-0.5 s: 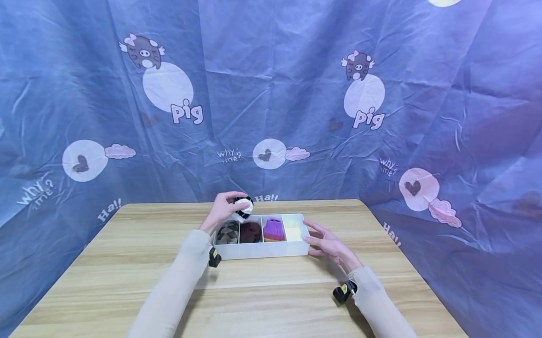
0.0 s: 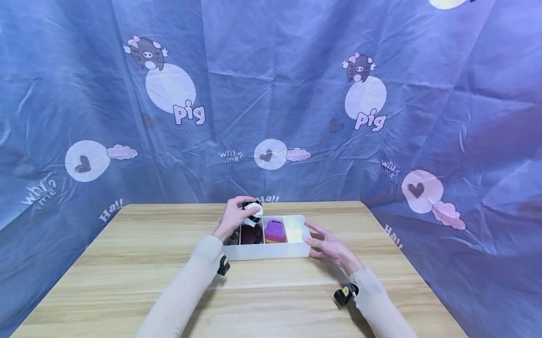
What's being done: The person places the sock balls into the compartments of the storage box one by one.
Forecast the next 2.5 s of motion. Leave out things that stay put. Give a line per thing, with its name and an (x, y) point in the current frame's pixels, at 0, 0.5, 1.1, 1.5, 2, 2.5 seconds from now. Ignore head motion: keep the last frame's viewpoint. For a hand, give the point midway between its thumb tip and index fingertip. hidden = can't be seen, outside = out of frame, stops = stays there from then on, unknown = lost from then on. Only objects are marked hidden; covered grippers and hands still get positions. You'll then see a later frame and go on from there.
black and white sock ball: (252, 212) (267, 211) (290, 215) (295, 221) (296, 227) (293, 235)
left hand: (262, 205) (275, 203) (299, 210) (304, 219) (306, 226) (302, 221)

